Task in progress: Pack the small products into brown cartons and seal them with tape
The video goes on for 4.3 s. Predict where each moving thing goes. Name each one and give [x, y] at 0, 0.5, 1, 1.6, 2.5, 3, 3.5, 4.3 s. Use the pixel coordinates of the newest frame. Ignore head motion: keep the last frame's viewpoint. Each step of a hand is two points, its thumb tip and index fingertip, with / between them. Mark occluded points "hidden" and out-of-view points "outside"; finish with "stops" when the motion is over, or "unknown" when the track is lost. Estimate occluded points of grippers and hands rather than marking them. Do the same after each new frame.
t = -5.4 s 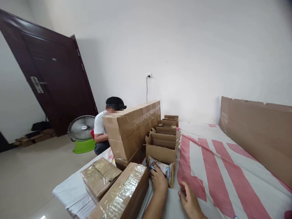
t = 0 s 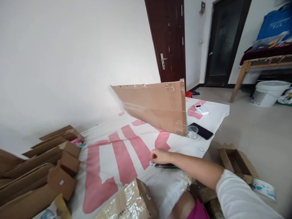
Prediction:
taped brown carton: [128, 205] [128, 205] outside outside [129, 216] [128, 218] [129, 218] outside
green utility knife: [167, 166] [167, 166] [166, 167] outside [139, 191] [163, 171] [171, 174] [171, 174]
small blue-edged label: [151, 162] [198, 148] [199, 152] stops
right hand: [150, 160]/[152, 159] [196, 146]/[197, 146] [169, 166]/[167, 161] [119, 206]/[97, 211] [152, 174]/[136, 188] [169, 168]/[159, 165] [146, 217]/[138, 202] outside

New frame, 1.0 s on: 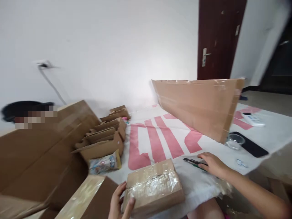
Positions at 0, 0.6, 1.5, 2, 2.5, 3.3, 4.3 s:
taped brown carton: [153, 188] [159, 190] [159, 187] [159, 188] [159, 189] [155, 191] [155, 195]
green utility knife: [197, 164] [148, 175] [178, 170] [194, 166] [201, 173] stops
left hand: [129, 195]/[126, 185] [129, 203]/[128, 193] [128, 202]/[127, 195] [131, 203]/[128, 197] [132, 207]/[136, 203] [139, 218]/[133, 202] [137, 217]/[137, 216]
right hand: [200, 164]/[197, 159] [159, 174]/[145, 168] [189, 162]/[173, 167] [199, 166]/[189, 159] [178, 194]/[172, 179] [176, 197]/[166, 187] [164, 194]/[157, 190]

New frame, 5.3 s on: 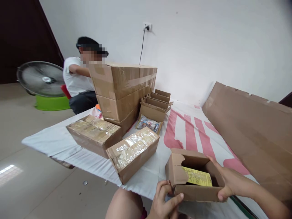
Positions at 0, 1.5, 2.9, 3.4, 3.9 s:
taped brown carton: [194, 176] [191, 173] [197, 153] [197, 153] [200, 146]
yellow snack box: [197, 177] [235, 159] [217, 129] [269, 160] [186, 162]
left hand: [174, 204]/[182, 198] [180, 192]/[164, 151] [217, 128]/[205, 117] [175, 151]/[186, 141] [187, 144]/[183, 143]
right hand: [218, 192]/[207, 158] [251, 172]/[244, 157] [218, 141]/[217, 132] [269, 176]/[246, 158] [191, 176]/[192, 166]

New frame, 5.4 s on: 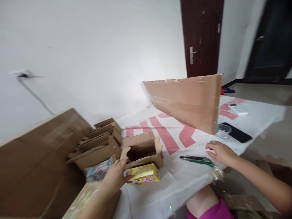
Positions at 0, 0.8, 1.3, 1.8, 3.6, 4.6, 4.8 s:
taped brown carton: [142, 153] [131, 156] [131, 156] [131, 156] [81, 185] [95, 153] [96, 155]
yellow snack box: [143, 174] [141, 174] [139, 174] [141, 172] hidden [104, 167] [99, 170]
left hand: [128, 176]/[129, 165] [120, 215]/[109, 207] [93, 215]/[80, 192] [91, 214]/[97, 180] [47, 213]/[45, 217] [81, 179]/[78, 171] outside

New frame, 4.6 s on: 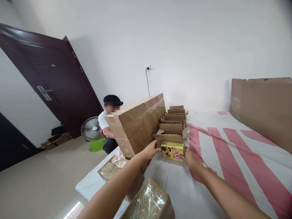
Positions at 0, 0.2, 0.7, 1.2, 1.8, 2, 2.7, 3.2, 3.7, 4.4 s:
taped brown carton: [148, 204] [148, 204] outside outside outside outside outside outside outside outside
left hand: [162, 151]/[160, 142] [133, 185]/[137, 172] unknown
right hand: [181, 155]/[182, 150] [178, 171]/[178, 163] outside outside outside [269, 218]/[239, 202] outside outside outside outside

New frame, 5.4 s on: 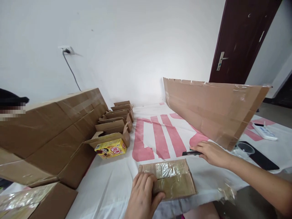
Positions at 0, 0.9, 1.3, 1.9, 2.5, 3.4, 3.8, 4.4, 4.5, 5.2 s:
taped brown carton: [167, 180] [166, 183] [169, 181] [169, 181] [171, 182] [177, 182] [171, 177] [176, 177] [175, 177] [173, 174]
green utility knife: [197, 153] hidden hidden hidden hidden [216, 166] stops
left hand: [162, 190]/[157, 184] [164, 206]/[158, 197] [156, 182]/[159, 174] [157, 183]/[157, 165] [160, 186]/[159, 166] [165, 187]/[164, 166] [161, 183]/[160, 164] [160, 182]/[160, 169] [159, 201]/[156, 173] [154, 175]/[148, 162]
right hand: [201, 154]/[190, 149] [185, 164]/[174, 163] unknown

